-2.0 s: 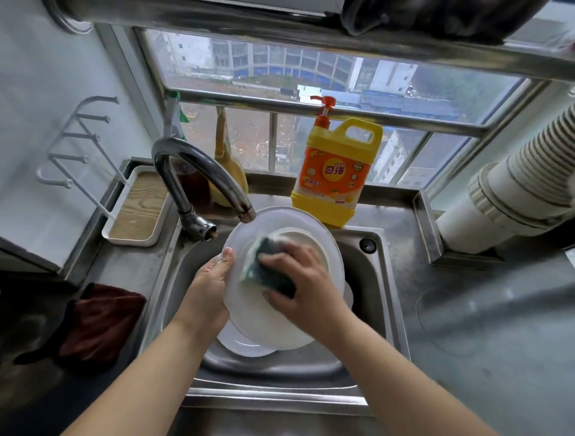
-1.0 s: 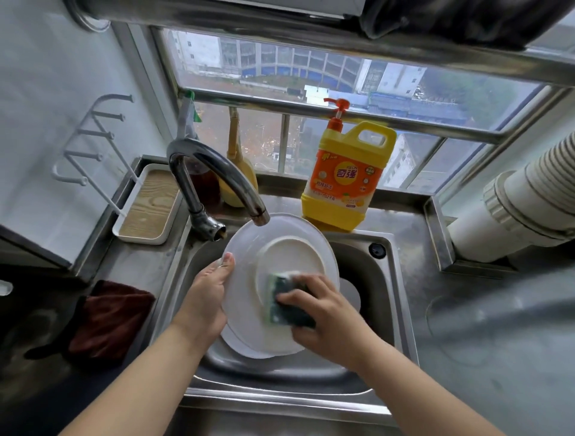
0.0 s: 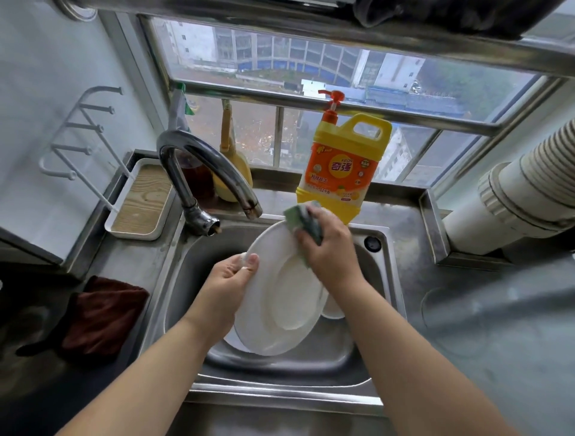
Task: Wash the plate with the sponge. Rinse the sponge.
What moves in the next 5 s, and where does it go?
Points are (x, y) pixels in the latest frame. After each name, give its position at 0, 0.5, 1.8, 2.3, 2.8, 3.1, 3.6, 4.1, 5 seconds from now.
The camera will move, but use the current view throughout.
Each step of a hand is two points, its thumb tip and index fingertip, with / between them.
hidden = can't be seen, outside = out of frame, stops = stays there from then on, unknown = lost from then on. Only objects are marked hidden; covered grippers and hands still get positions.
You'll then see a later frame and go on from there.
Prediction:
white plate: (281, 287) (285, 285) (270, 269) (271, 283) (257, 304) (255, 302) (253, 306) (251, 302) (251, 302)
green sponge: (305, 222) (333, 244) (310, 298) (306, 351) (332, 319) (321, 314) (297, 308) (278, 298) (295, 301)
left hand: (255, 255)/(270, 261) (249, 256)/(268, 260) (246, 262)/(241, 261) (235, 308)/(240, 293) (220, 318)/(225, 300) (222, 314)/(221, 300) (223, 315)/(211, 315) (286, 319)/(279, 309) (291, 337)/(308, 325)
right hand: (296, 229)/(307, 205) (323, 241)/(335, 228) (303, 292)/(296, 263) (297, 349)/(285, 314) (320, 311)/(334, 297) (310, 308)/(321, 292) (294, 297)/(295, 286) (269, 291)/(276, 282) (266, 292)/(272, 299)

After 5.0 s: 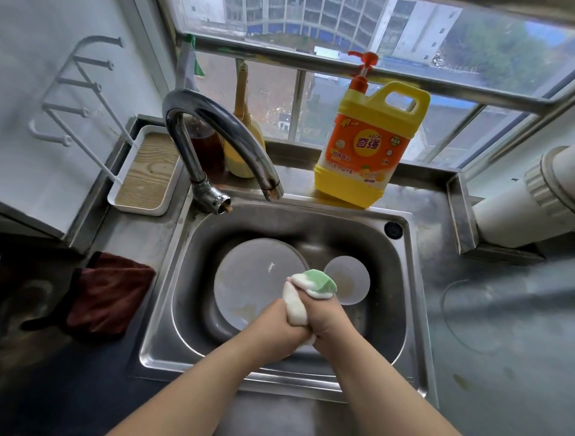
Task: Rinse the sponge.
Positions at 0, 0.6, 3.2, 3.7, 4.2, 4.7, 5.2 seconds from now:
green sponge: (312, 289) (320, 276) (329, 271) (329, 285) (325, 307) (304, 301) (274, 298)
left hand: (307, 328)/(324, 315) (310, 312)/(322, 301) (327, 289)/(323, 278) (328, 306)/(331, 300) (345, 314)/(336, 326) (314, 306)/(309, 319) (280, 300)/(272, 297)
right hand: (280, 279)/(286, 286) (299, 267)/(299, 276) (297, 269)/(313, 274) (307, 262)/(318, 271) (338, 255)/(341, 276) (310, 267)/(303, 269) (299, 262)/(297, 263)

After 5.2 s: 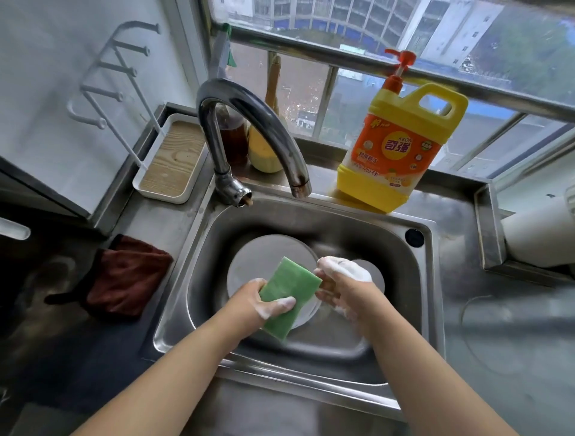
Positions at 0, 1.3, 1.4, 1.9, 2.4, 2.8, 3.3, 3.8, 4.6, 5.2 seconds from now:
green sponge: (288, 296) (327, 294) (323, 290) (259, 281) (225, 275) (227, 274) (237, 275) (286, 259) (361, 271) (313, 259)
left hand: (294, 299)/(286, 295) (256, 196)/(249, 206) (267, 225)/(252, 226) (253, 279)/(251, 277) (222, 275)/(221, 270) (223, 274)/(221, 268) (234, 274)/(233, 270) (281, 262)/(272, 253) (321, 214)/(329, 219) (301, 265)/(301, 255)
right hand: (316, 262)/(315, 263) (354, 288)/(358, 276) (350, 287)/(354, 275) (302, 283)/(300, 298) (290, 260)/(290, 268) (285, 238)/(279, 254) (293, 236)/(285, 255) (324, 254)/(330, 248) (376, 280)/(375, 275) (333, 263)/(324, 262)

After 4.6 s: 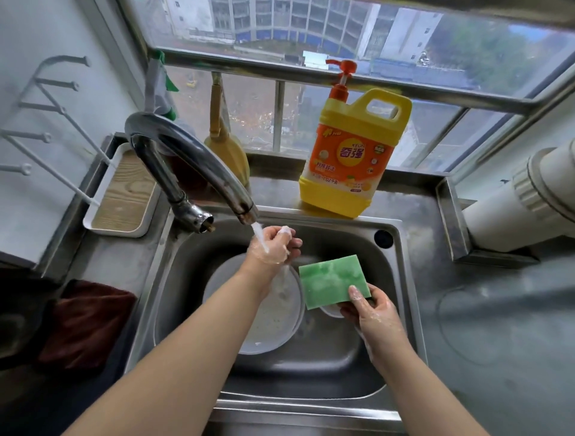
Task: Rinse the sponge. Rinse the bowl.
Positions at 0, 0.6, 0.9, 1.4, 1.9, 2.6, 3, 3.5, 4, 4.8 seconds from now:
green sponge: (333, 281) (279, 277) (266, 277) (209, 299) (232, 302) (271, 195) stops
small white bowl: (335, 307) (335, 307) (335, 307) (335, 307) (335, 307) (335, 307) (335, 307) (335, 285) (336, 282) (329, 283)
left hand: (286, 229)/(294, 233) (270, 285)/(270, 274) (263, 287)/(267, 276) (217, 299)/(204, 283) (227, 313)/(220, 299) (214, 281)/(217, 278) (230, 300)/(231, 299) (246, 309)/(250, 306) (245, 308)/(247, 306) (236, 306)/(240, 305)
right hand: (349, 288)/(348, 283) (304, 277)/(296, 277) (265, 269)/(260, 266) (272, 273)/(262, 279) (258, 293)/(259, 296) (265, 204)/(267, 216) (321, 296)/(320, 312) (342, 311)/(343, 315) (356, 301)/(364, 296) (350, 299)/(361, 294)

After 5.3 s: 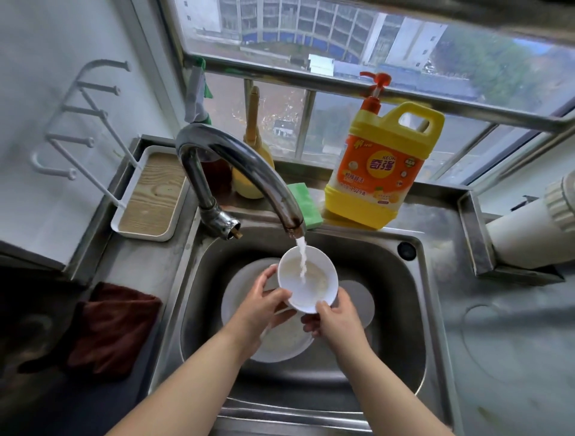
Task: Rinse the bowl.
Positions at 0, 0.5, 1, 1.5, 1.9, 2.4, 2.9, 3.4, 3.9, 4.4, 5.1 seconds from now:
small white bowl: (307, 279) (293, 278) (299, 280) (309, 280) (307, 279) (304, 293) (319, 270) (359, 275) (312, 267) (232, 279) (244, 304)
left hand: (292, 292)/(284, 267) (274, 295)/(286, 274) (287, 273)/(274, 257) (289, 288)/(299, 281) (289, 277)/(284, 259) (272, 268)/(280, 298) (276, 253)/(290, 259) (315, 229)/(327, 235) (290, 239)/(300, 245) (204, 261)/(219, 262) (216, 285)/(230, 285)
right hand: (318, 300)/(317, 288) (318, 294)/(326, 264) (305, 294)/(302, 300) (329, 294)/(336, 262) (322, 300)/(310, 293) (309, 278)/(324, 294) (343, 249)/(333, 254) (391, 261)/(375, 263) (342, 250)/(323, 257) (292, 245)/(281, 247) (307, 227)/(305, 239)

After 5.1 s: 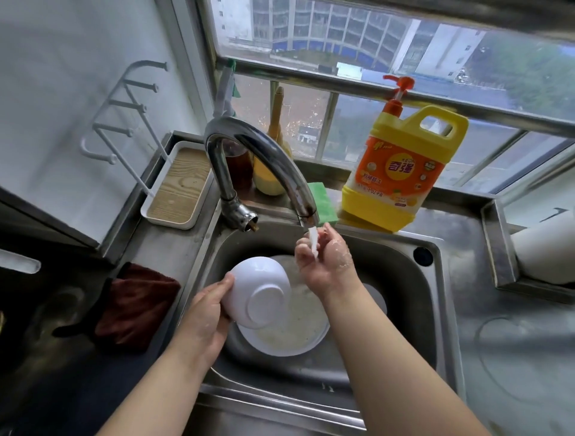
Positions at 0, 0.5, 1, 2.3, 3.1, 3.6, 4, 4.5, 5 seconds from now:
small white bowl: (256, 292) (304, 277) (324, 267) (308, 290) (312, 281) (310, 289) (308, 295) (314, 283) (304, 272)
left hand: (231, 272)/(244, 275) (274, 252)/(297, 261) (305, 244)/(303, 238) (289, 303)/(299, 276) (295, 295)/(300, 277) (290, 305)/(301, 282) (286, 302)/(298, 283) (293, 253)/(318, 273) (281, 263)/(292, 256)
right hand: (322, 224)/(319, 234) (332, 251)/(314, 263) (331, 246)/(325, 261) (316, 328)/(316, 319) (325, 336)/(325, 326) (320, 333)/(319, 325) (320, 330)/(334, 318) (311, 282)/(324, 293) (334, 260)/(311, 265)

